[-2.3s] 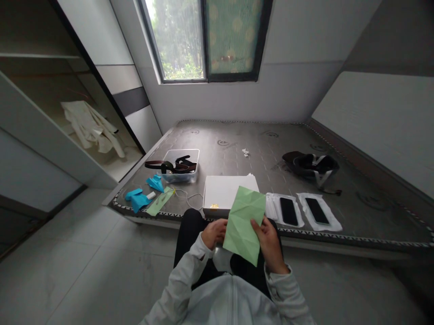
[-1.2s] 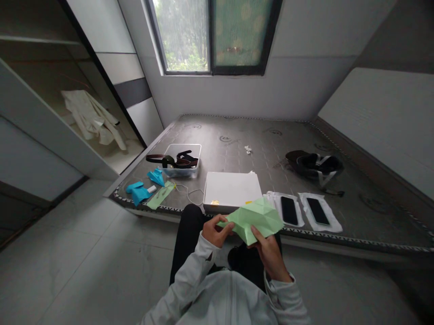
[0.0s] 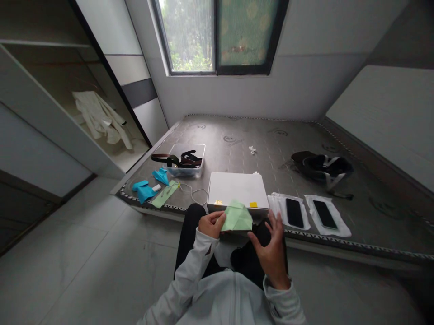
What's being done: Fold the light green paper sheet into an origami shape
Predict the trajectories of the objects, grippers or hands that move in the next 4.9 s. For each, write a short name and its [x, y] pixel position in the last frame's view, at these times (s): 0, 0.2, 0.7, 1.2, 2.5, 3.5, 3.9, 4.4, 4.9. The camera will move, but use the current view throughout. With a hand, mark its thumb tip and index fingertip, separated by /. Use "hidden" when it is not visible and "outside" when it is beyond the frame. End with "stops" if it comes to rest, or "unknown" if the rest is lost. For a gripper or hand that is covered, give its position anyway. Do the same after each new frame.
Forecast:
light green paper sheet: [237, 218] [242, 227] [249, 234] [252, 226] [244, 226] [245, 231] [247, 234] [245, 232] [250, 243]
left hand: [228, 213]/[226, 213] [238, 218]/[240, 215] [233, 237]/[240, 227] [240, 233]/[237, 230] [242, 218]/[242, 219] [243, 218]/[242, 220] [240, 219]/[239, 213] [234, 225]/[241, 222] [236, 229]/[244, 228]
right hand: [251, 231]/[271, 212] [242, 231]/[241, 218] [260, 226]/[254, 219] [255, 227]/[251, 217] [254, 223]/[260, 211] [248, 227]/[247, 213] [260, 227]/[254, 216] [266, 232]/[255, 221] [257, 221]/[253, 218]

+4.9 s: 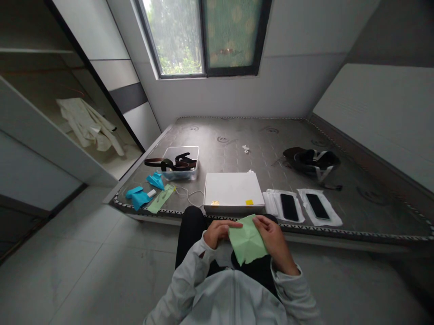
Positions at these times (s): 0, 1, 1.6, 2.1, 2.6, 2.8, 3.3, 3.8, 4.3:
light green paper sheet: [248, 240] [242, 226] [242, 231] [243, 231] [251, 244] [250, 241] [248, 241] [239, 218] [243, 232]
left hand: [233, 227]/[241, 226] [231, 219]/[232, 217] [235, 223]/[232, 215] [234, 221]/[232, 217] [238, 244]/[244, 231] [238, 240]/[243, 231] [240, 230]/[239, 223] [247, 236]/[249, 226] [232, 220]/[231, 223]
right hand: [253, 218]/[249, 216] [248, 240]/[244, 230] [252, 222]/[254, 214] [249, 229]/[251, 213] [254, 234]/[247, 226] [252, 243]/[245, 224] [250, 227]/[250, 216] [249, 222]/[244, 213] [253, 231]/[250, 225]

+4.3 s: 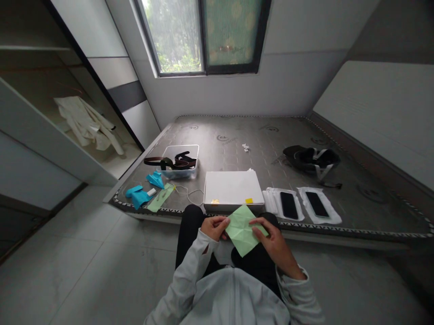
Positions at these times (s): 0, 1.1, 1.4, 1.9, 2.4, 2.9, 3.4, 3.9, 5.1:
light green paper sheet: [243, 230] [243, 231] [244, 230] [244, 229] [245, 225] [244, 224] [238, 220] [239, 219] [236, 223]
left hand: [232, 218]/[231, 222] [237, 224]/[236, 228] [237, 238]/[237, 223] [233, 221]/[229, 223] [238, 224]/[236, 220] [242, 225]/[241, 226] [240, 223]/[241, 223] [241, 222]/[240, 216] [236, 227]/[239, 218]
right hand: [253, 230]/[250, 224] [248, 225]/[246, 218] [253, 223]/[254, 210] [247, 233]/[244, 224] [248, 226]/[250, 221] [247, 224]/[246, 223] [242, 232]/[241, 212] [240, 232]/[240, 211] [240, 231]/[236, 212]

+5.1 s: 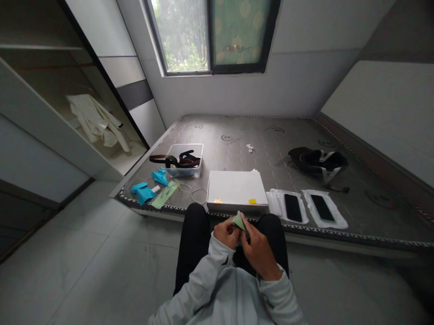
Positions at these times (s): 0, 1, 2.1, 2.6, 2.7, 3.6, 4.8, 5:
light green paper sheet: [239, 222] [242, 227] [246, 228] [247, 226] [249, 226] [243, 216] [245, 224] [247, 228]
left hand: [239, 226]/[242, 218] [234, 225]/[239, 221] [239, 221]/[240, 221] [239, 221]/[240, 220] [237, 217]/[239, 218] [241, 223]/[242, 217] [245, 223]/[242, 220] [246, 225]/[243, 224]
right hand: [243, 230]/[240, 212] [254, 229]/[248, 220] [253, 226]/[251, 225] [256, 225]/[251, 221] [259, 222]/[254, 219] [247, 229]/[247, 213] [251, 224]/[250, 217] [250, 223]/[247, 223]

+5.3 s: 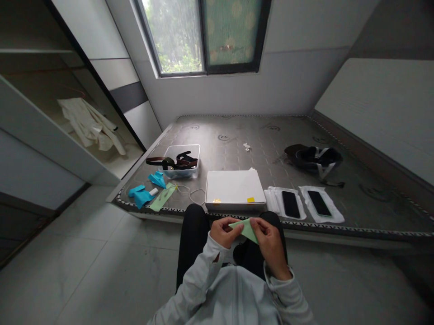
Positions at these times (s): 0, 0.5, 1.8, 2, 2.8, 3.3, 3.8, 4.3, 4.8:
light green paper sheet: [246, 228] [242, 224] [241, 222] [242, 223] [242, 226] [242, 216] [245, 221] stops
left hand: [245, 225]/[242, 224] [241, 219]/[239, 218] [235, 223]/[239, 219] [237, 221]/[239, 221] [237, 218]/[236, 218] [228, 214]/[224, 217] [236, 220]/[232, 220] [238, 221]/[235, 221] [239, 222]/[236, 222]
right hand: [251, 220]/[247, 223] [243, 227]/[243, 212] [248, 226]/[243, 211] [251, 225]/[244, 219] [251, 221]/[250, 220] [262, 219]/[263, 216] [256, 223]/[258, 212] [252, 223]/[247, 213] [248, 225]/[244, 220]

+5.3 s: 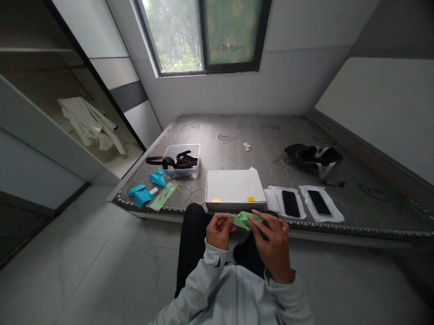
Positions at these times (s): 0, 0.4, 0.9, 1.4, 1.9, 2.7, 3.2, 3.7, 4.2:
left hand: [234, 217]/[228, 219] [233, 216]/[226, 218] [234, 216]/[228, 218] [233, 215]/[227, 218] [233, 215]/[227, 218] [232, 216]/[225, 219] [243, 220]/[239, 219] [230, 212]/[235, 219] [229, 213]/[229, 215]
right hand: [250, 224]/[247, 216] [253, 224]/[254, 210] [250, 224]/[248, 214] [252, 225]/[258, 210] [249, 227]/[249, 216] [252, 222]/[257, 225] [244, 226]/[248, 214] [252, 217]/[251, 220] [260, 216]/[257, 218]

